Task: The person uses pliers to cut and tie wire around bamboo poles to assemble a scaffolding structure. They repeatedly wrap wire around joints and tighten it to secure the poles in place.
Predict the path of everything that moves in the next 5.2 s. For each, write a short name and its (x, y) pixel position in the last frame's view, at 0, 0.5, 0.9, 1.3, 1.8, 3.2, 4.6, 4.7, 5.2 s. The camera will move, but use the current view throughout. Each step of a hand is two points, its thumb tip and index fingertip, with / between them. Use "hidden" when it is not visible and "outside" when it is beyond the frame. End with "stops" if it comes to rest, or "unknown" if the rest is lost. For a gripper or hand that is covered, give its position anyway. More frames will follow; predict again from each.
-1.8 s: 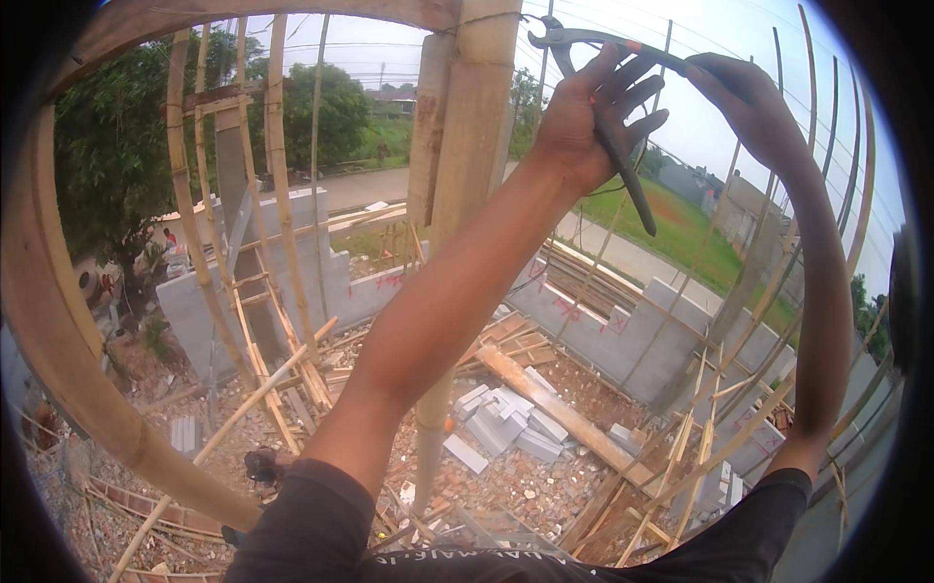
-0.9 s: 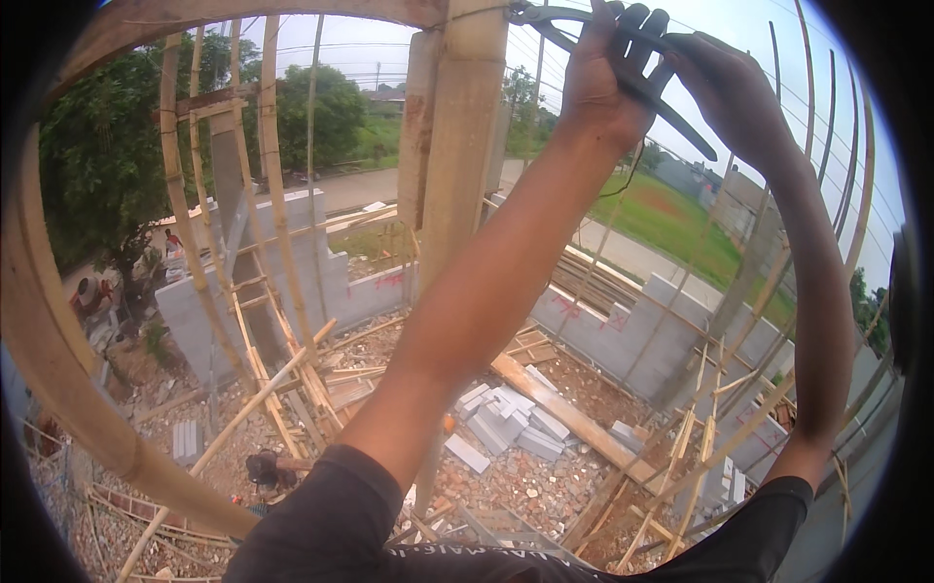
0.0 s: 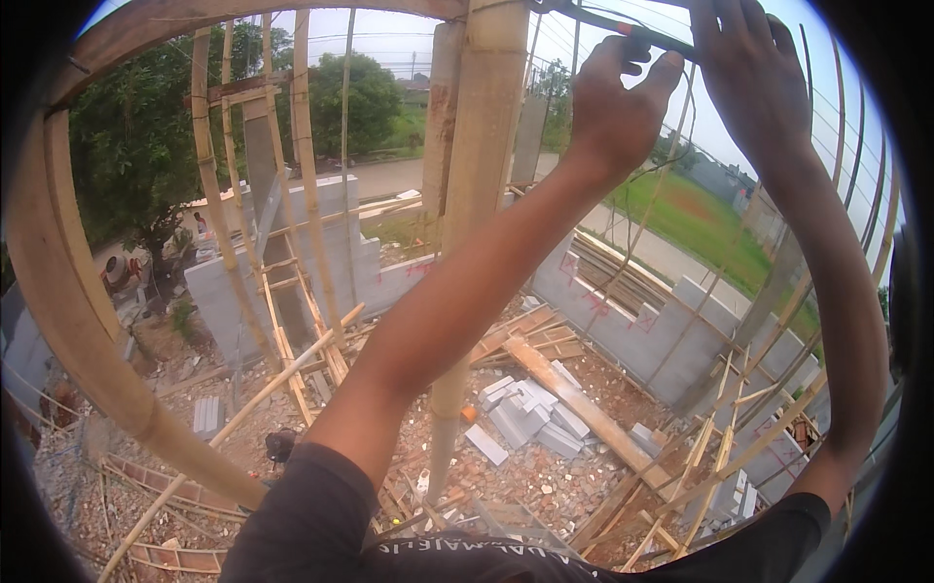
black pliers with orange-banded handles: (625, 28) (627, 31) (613, 45) (595, 77) (572, 75) (632, 86) (623, 48) (636, 62) (625, 53)
length of dark tie wire: (657, 168) (625, 304) (715, 87) (687, 170) (669, 248) (707, 45) (717, 224) (726, 219) (724, 212)
left hand: (678, 67)/(656, 56) (658, 160)/(626, 145) (655, 139)/(610, 118) (570, 134)/(560, 102) (553, 126)/(561, 77) (631, 77)/(631, 66) (656, 64)/(654, 57) (654, 68)/(661, 54) (645, 66)/(654, 54)
right hand: (709, 43)/(720, 34) (688, 90)/(701, 89) (675, 111)/(672, 119) (599, 156)/(600, 157) (568, 156)/(558, 157) (653, 134)/(657, 135) (676, 112)/(673, 101) (685, 112)/(694, 70) (668, 101)/(663, 86)

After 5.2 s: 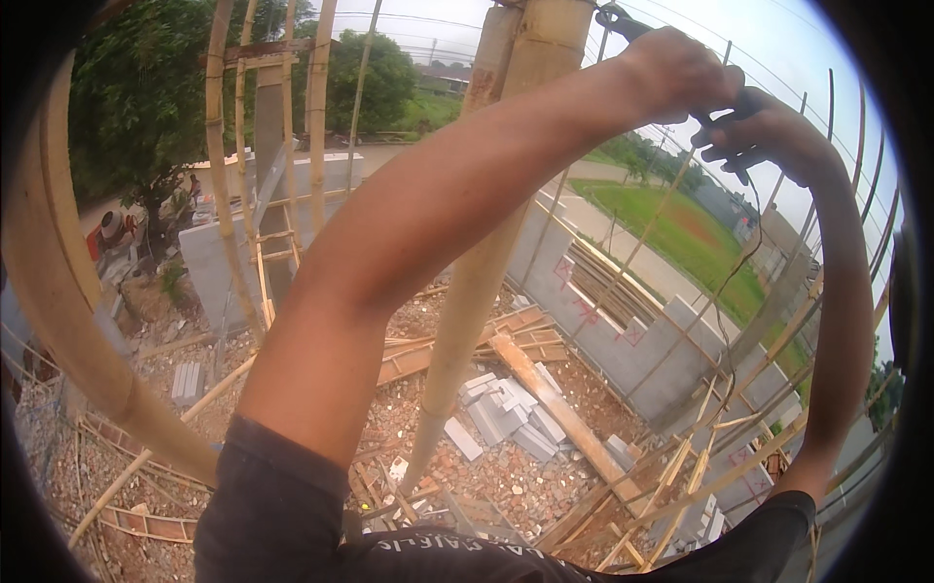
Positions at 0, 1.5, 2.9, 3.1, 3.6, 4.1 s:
black pliers with orange-banded handles: (680, 76) (627, 76) (674, 101) (632, 60) (628, 81) (629, 82)
length of dark tie wire: (750, 251) (622, 255) (782, 270) (714, 280) (648, 291) (625, 295)
left hand: (696, 93)/(707, 83) (656, 135)/(668, 128) (669, 138)/(673, 129) (652, 149)/(656, 139) (622, 176)/(634, 151) (615, 171)/(622, 152)
right hand: (717, 134)/(711, 116) (631, 167)/(627, 164) (706, 170)/(682, 167) (663, 183)/(640, 174) (612, 186)/(609, 177) (613, 183)/(611, 162)

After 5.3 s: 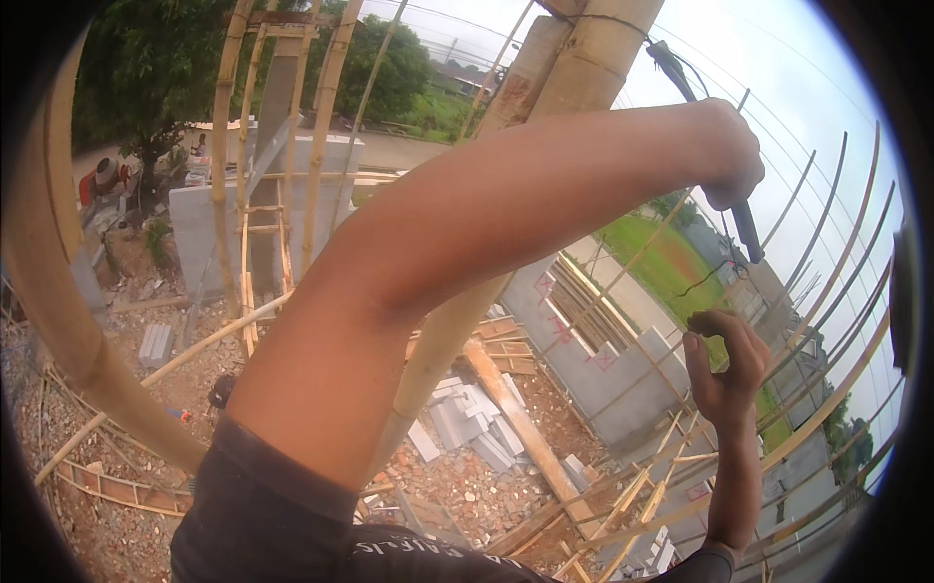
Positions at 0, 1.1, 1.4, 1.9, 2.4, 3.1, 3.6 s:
black pliers with orange-banded handles: (715, 146) (660, 117) (655, 113) (641, 117) (638, 279) (436, 442) (453, 462)
length of dark tie wire: (725, 255) (622, 312) (613, 312) (589, 314) (482, 413) (327, 396) (353, 488)
left hand: (709, 176)/(706, 177) (661, 172)/(680, 170) (670, 170)/(672, 163) (639, 183)/(636, 174) (623, 322)/(657, 313) (340, 399)/(344, 397) (388, 542)/(381, 538)
right hand: (693, 318)/(703, 297) (653, 199)/(650, 203) (643, 194)/(640, 201) (602, 201)/(615, 213) (579, 333)/(582, 327) (418, 450)/(406, 439) (431, 478)/(429, 462)

